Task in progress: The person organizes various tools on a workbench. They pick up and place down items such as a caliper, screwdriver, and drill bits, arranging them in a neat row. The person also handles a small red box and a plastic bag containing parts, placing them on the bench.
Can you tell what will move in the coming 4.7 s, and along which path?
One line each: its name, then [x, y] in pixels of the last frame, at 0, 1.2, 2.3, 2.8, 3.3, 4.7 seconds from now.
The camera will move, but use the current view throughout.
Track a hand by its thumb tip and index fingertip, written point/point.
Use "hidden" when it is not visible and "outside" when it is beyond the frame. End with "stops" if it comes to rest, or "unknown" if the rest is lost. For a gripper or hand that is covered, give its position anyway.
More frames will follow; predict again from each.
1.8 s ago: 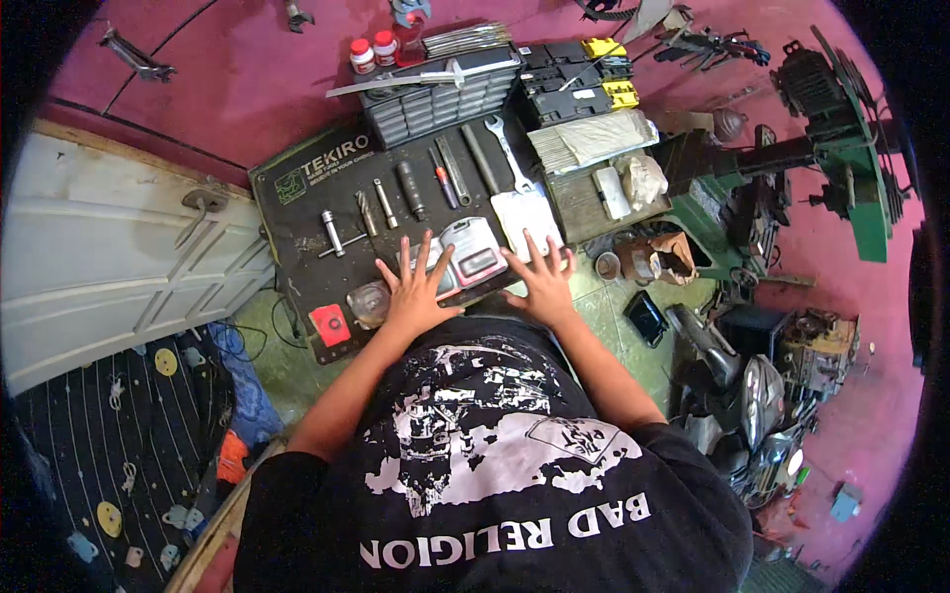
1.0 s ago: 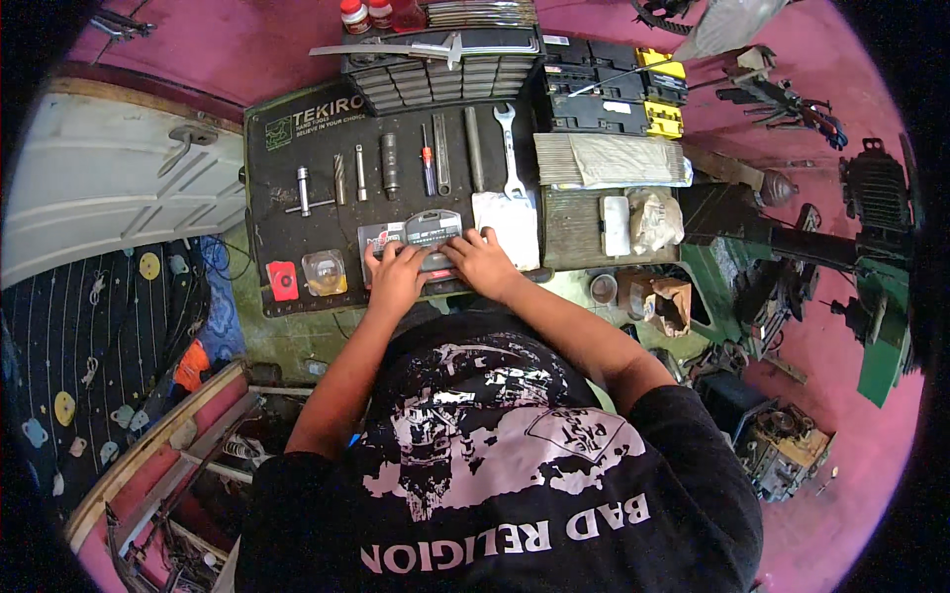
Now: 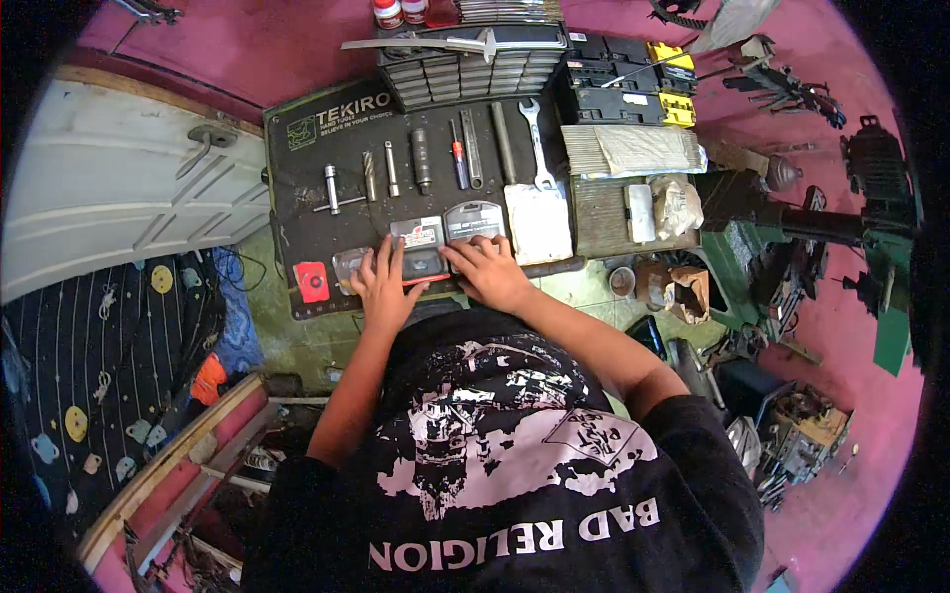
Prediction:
left hand: [426, 284]/[401, 241] [416, 281]/[412, 251] [393, 292]/[378, 248] [360, 294]/[347, 260] [361, 292]/[348, 259] [324, 300]/[311, 271]
right hand: [464, 284]/[444, 247] [437, 267]/[430, 248] [415, 283]/[409, 247] [377, 281]/[367, 255] [381, 291]/[368, 252] [345, 294]/[333, 264]

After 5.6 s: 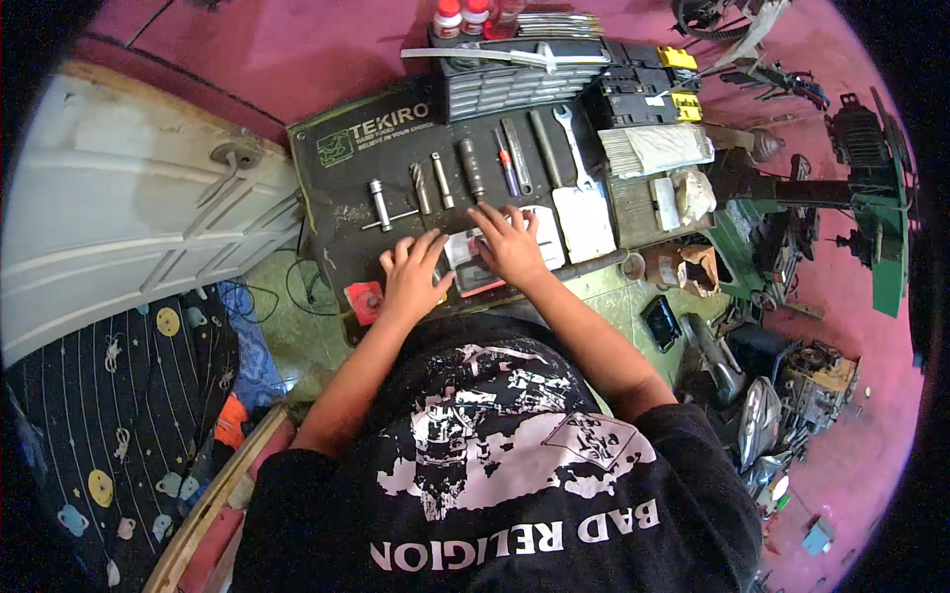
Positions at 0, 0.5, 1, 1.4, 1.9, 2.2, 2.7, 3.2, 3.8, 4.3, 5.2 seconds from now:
left hand: [450, 275]/[443, 234] [433, 222]/[417, 156] [443, 216]/[430, 155] [443, 214]/[429, 155] [416, 222]/[401, 163] [418, 222]/[404, 165] [422, 218]/[405, 166] [423, 276]/[396, 224] [455, 302]/[427, 255] [493, 278]/[476, 234] [477, 146]/[487, 138]
right hand: [477, 243]/[470, 208] [448, 222]/[426, 158] [458, 213]/[432, 148] [462, 209]/[431, 148] [443, 223]/[417, 162] [436, 217]/[411, 164] [439, 212]/[413, 165] [529, 241]/[524, 210] [538, 265]/[533, 231] [563, 231]/[576, 190] [512, 184]/[498, 162]

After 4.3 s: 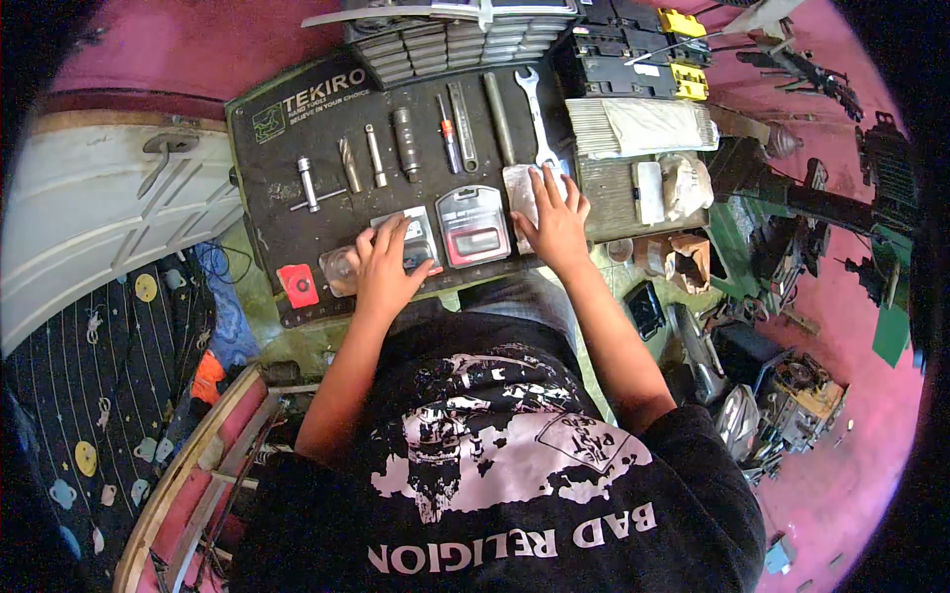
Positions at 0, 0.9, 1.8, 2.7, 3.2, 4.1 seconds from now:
left hand: [428, 265]/[408, 216] [423, 113]/[437, 103] [431, 106]/[431, 105] [427, 105]/[425, 107] [425, 139]/[432, 116] [444, 179]/[444, 147]
right hand: [516, 214]/[533, 168] [461, 157]/[446, 132] [452, 150]/[445, 133] [452, 151]/[440, 127] [493, 197]/[488, 155] [458, 137]/[456, 132]

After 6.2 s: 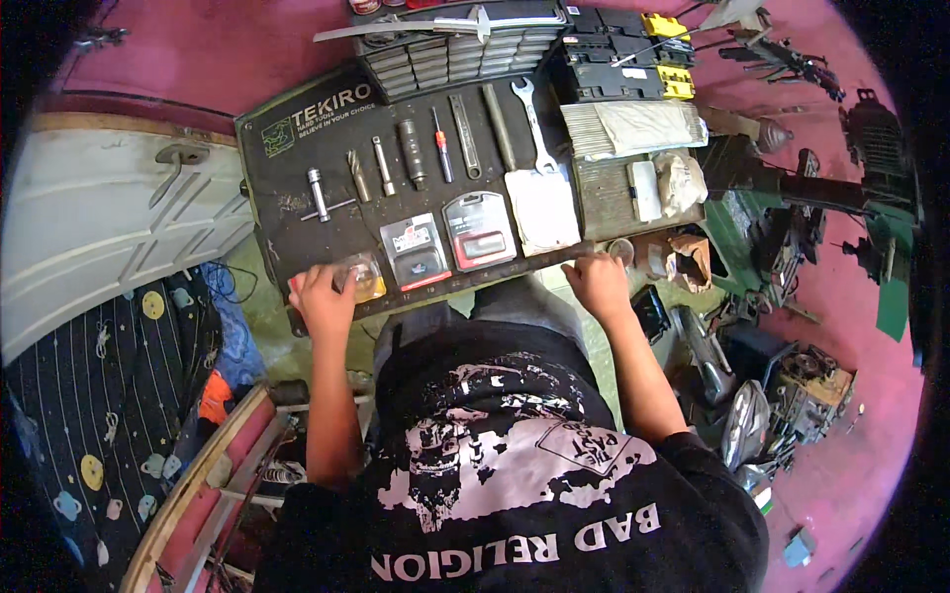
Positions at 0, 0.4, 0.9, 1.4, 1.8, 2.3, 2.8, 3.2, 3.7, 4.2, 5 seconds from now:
small red box: [300, 285] [307, 294] [308, 294] [317, 295] stops
left hand: [353, 275]/[339, 266] [315, 295]/[306, 288] [311, 293]/[297, 276] [324, 231]/[315, 208] [328, 216]/[326, 207] [327, 214]/[328, 211] [310, 233]/[297, 209] [315, 234]/[305, 214] [318, 226]/[312, 211] [326, 215]/[325, 209] [328, 219]/[323, 204]
right hand: [575, 278]/[569, 251] [525, 272]/[535, 272] [469, 273]/[474, 264] [359, 215]/[360, 210] [359, 203]/[363, 203] [354, 203]/[360, 205] [386, 207]/[376, 195] [369, 210]/[361, 198] [363, 208]/[355, 196] [353, 205]/[354, 202] [352, 206]/[352, 200]

